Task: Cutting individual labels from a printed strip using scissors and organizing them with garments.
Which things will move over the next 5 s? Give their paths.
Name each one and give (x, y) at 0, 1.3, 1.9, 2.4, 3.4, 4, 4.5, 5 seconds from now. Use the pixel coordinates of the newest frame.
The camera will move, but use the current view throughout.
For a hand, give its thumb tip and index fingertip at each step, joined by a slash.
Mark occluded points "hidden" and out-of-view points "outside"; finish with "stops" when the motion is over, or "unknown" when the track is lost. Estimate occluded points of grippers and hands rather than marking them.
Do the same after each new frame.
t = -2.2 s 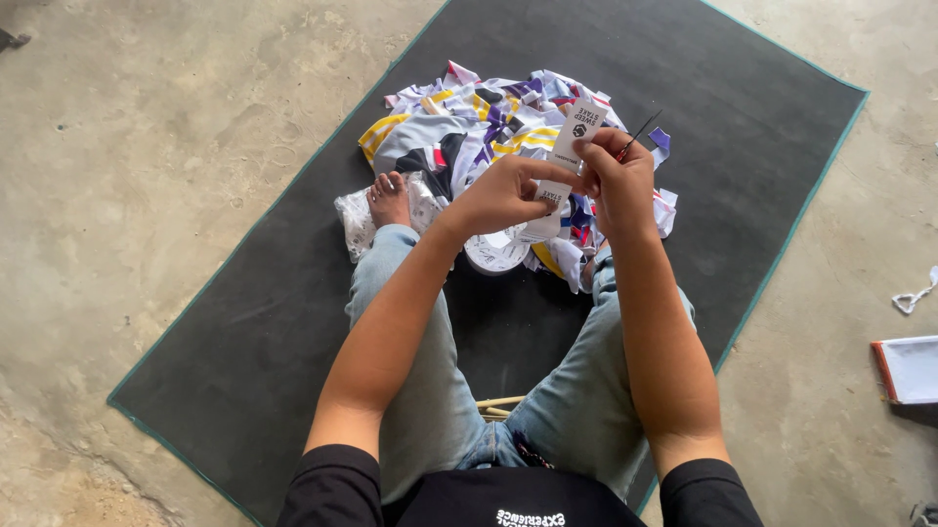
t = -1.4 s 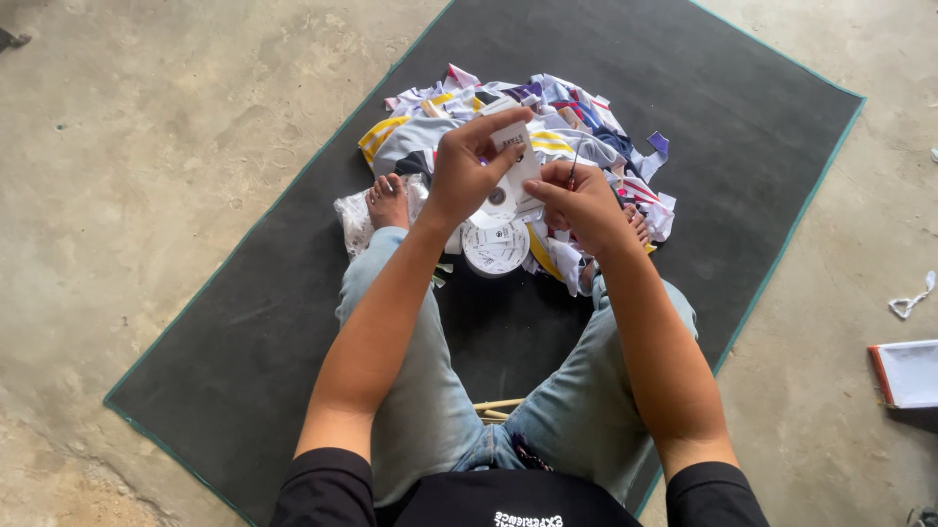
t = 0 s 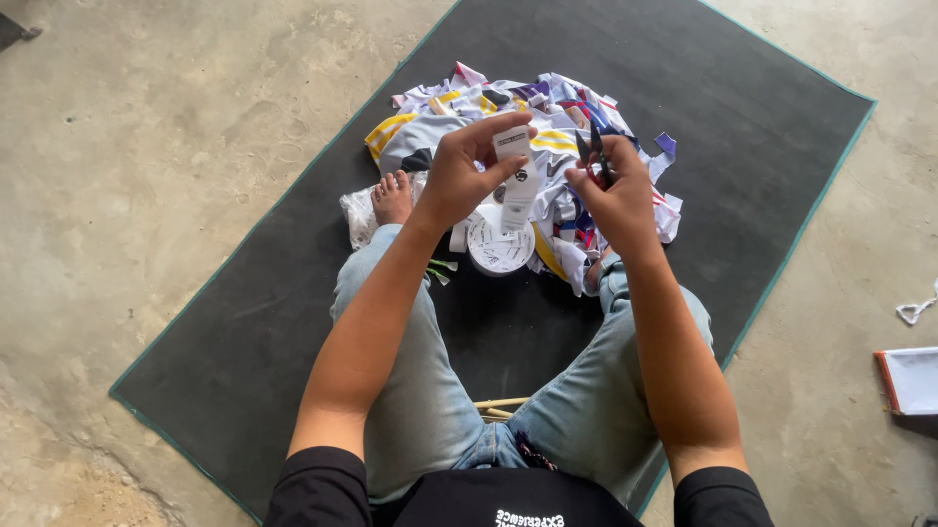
black thread snips: (594, 157) (580, 172) (573, 172) (590, 163) (599, 137) (598, 99) (602, 122) (600, 117)
white printed label strip: (516, 176) (518, 182) (520, 183) (524, 186) (518, 183) (521, 138) (539, 130) (542, 116)
left hand: (524, 161)/(527, 110) (524, 165)/(535, 120) (526, 168)/(537, 121) (529, 170)/(542, 125) (527, 166)/(546, 132) (529, 112)/(536, 73) (548, 134)/(563, 78) (542, 145)/(562, 62)
right hand: (571, 171)/(583, 153) (564, 170)/(564, 147) (562, 172)/(561, 146) (580, 162)/(577, 148) (590, 135)/(592, 119) (606, 91)/(579, 117) (579, 126)/(591, 130) (584, 115)/(595, 131)

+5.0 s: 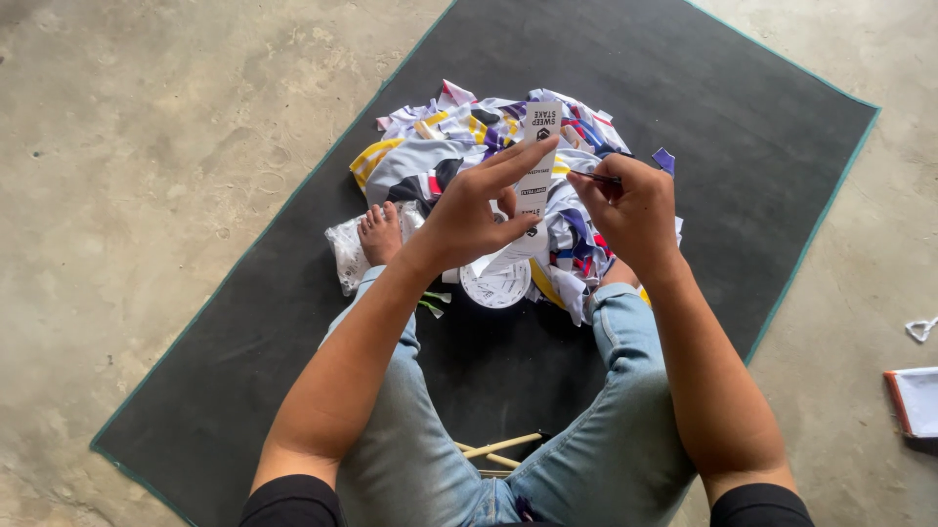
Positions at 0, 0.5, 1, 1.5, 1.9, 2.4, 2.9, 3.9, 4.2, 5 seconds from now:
black thread snips: (598, 179) (575, 197) (557, 214) (553, 216) stops
white printed label strip: (533, 190) (529, 199) (528, 203) stops
left hand: (535, 218)/(555, 137) (535, 233)/(539, 142) (534, 239)/(536, 145) (538, 239)/(540, 145) (537, 242)/(541, 148) stops
right hand: (581, 176)/(593, 194) (573, 200)/(579, 207) (562, 213)/(566, 217) (560, 210)/(566, 215) (557, 218)/(566, 220) (556, 216)/(563, 219) (556, 216)/(564, 223) (554, 216)/(561, 221) stops

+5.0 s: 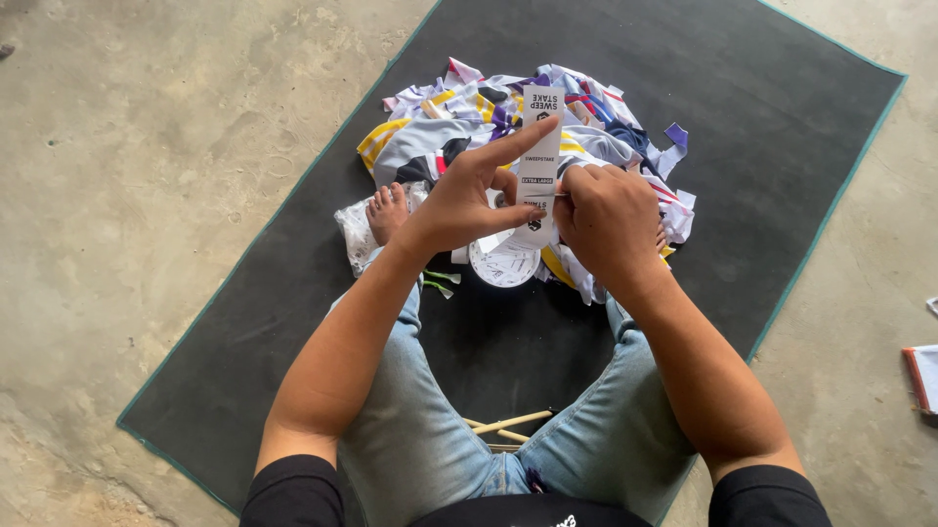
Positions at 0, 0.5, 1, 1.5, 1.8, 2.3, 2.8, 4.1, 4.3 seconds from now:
black thread snips: (557, 195) (557, 194) (557, 193) (556, 194) (555, 193) (555, 194) (554, 195) (600, 158) (610, 147)
white printed label strip: (538, 180) (537, 179) (537, 179) (535, 180) (535, 180) (536, 179) (538, 182) (522, 217) (529, 225)
single white printed label: hidden hidden hidden hidden hidden hidden hidden (530, 126) (543, 139)
right hand: (560, 189)/(569, 190) (563, 184)/(568, 182) (560, 186)/(570, 186) (560, 185)/(570, 185) (560, 184)/(568, 182) (561, 184)/(568, 184) (556, 188)/(565, 187) (560, 160)/(587, 177) (563, 160)/(565, 157)

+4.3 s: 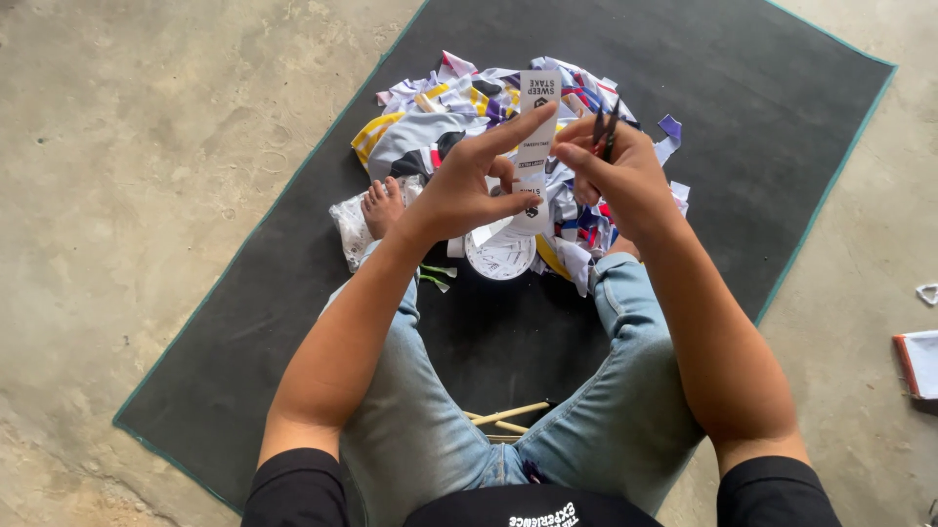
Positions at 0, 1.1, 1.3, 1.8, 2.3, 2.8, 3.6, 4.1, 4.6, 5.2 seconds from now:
black thread snips: (604, 135) (558, 242) (528, 248) (549, 241) (582, 121) (587, 149) (627, 136) (629, 136) (632, 135) (621, 128)
white printed label strip: (525, 214) (439, 149) (419, 152) (389, 155) (473, 160) (528, 164) (554, 151) (557, 155) (560, 153) (545, 152)
single white printed label: (538, 127) (544, 248) hidden hidden hidden hidden hidden hidden hidden hidden
left hand: (540, 200)/(550, 110) (410, 87)/(404, 82) (353, 76)/(350, 84) (335, 71)/(335, 80) (491, 127)/(486, 126) (545, 136)/(540, 115) (530, 179)/(542, 116) (531, 181)/(554, 135) (532, 185)/(550, 119) (528, 180)/(554, 150)
right hand: (557, 148)/(559, 145) (553, 257)/(554, 258) (521, 267)/(526, 266) (542, 251)/(544, 251) (539, 141)/(544, 112) (543, 148)/(564, 162) (580, 126)/(585, 132) (582, 131)/(583, 130) (586, 128)/(587, 127) (581, 131)/(580, 114)

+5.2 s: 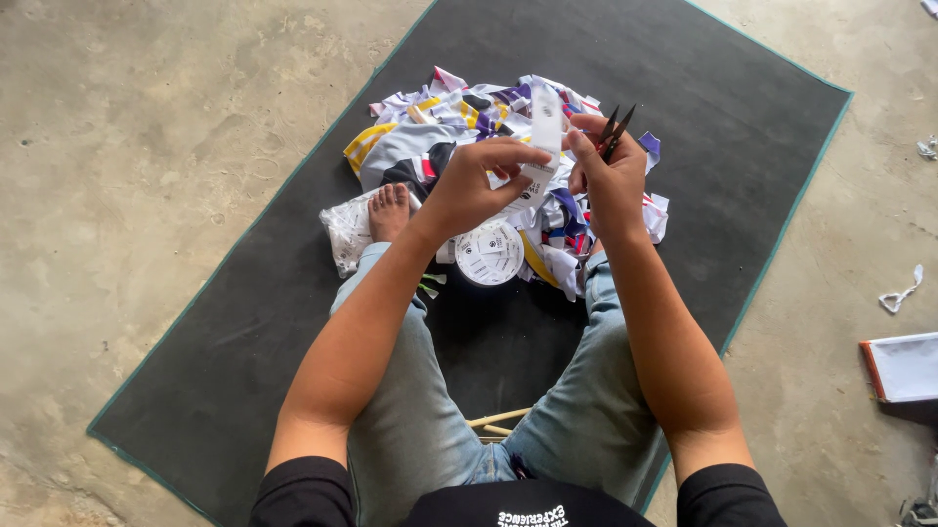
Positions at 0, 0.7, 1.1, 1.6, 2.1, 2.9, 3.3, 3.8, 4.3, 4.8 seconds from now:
black thread snips: (613, 133) (591, 156) (585, 158) (588, 156) (583, 161) (579, 162) (580, 165) (567, 167) stops
white printed label strip: (542, 154) (526, 169) (520, 178) (517, 178) (518, 182) (518, 184) (519, 188) (519, 193) (517, 200) (521, 200)
left hand: (526, 180)/(552, 151) (528, 170)/(539, 125) (527, 164)/(540, 133) (526, 159)/(532, 146) (529, 163)/(536, 150) (528, 159)/(535, 148) (530, 164)/(537, 154) (531, 164)/(539, 154) (531, 166)/(540, 158) (519, 162)/(526, 156)
right hand: (576, 135)/(575, 120) (542, 160)/(551, 132) (539, 159)/(545, 146) (545, 159)/(550, 142) (547, 159)/(549, 152) (542, 157)/(543, 151) (546, 162)/(547, 157) (539, 165)/(542, 160) (540, 169)/(541, 160) (536, 173)/(538, 165)

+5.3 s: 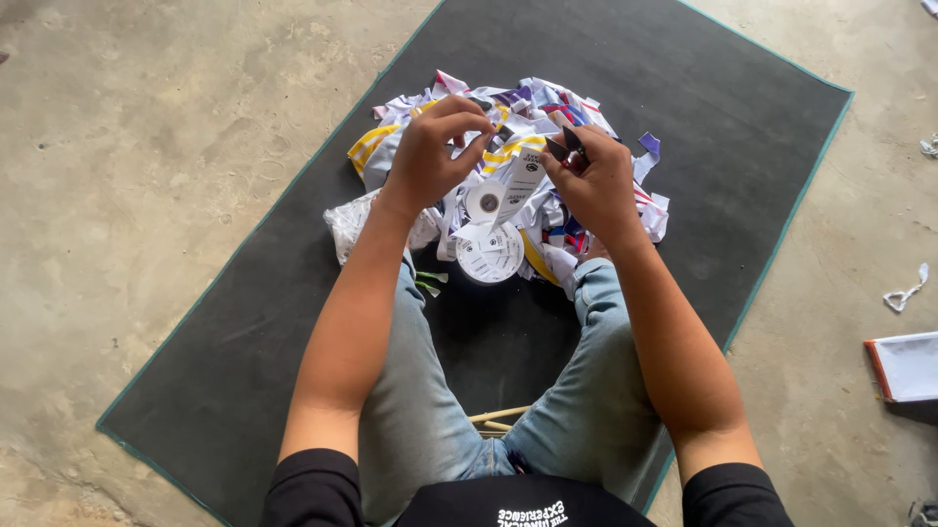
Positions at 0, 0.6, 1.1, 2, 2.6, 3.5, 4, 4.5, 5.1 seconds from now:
black thread snips: (569, 151) (556, 159) (549, 162) (550, 162) (543, 164) (537, 168) (534, 167) (534, 167) (543, 163)
white printed label strip: (520, 183) (509, 192) (512, 193) (513, 196) (507, 198) stops
left hand: (489, 135)/(493, 135) (521, 162)/(531, 150) (512, 157)/(514, 150) (520, 167)/(527, 161) (510, 166)/(518, 159) (510, 167)/(513, 160) (506, 165)/(512, 159) (505, 163)/(509, 158) (511, 156)/(516, 139)
right hand: (544, 156)/(552, 156) (533, 162)/(534, 154) (528, 165)/(528, 160) (532, 168)/(533, 159) (529, 172)/(532, 161) (526, 174)/(527, 163) (526, 179)/(527, 169) (525, 174)/(530, 168) (529, 168)/(532, 155)

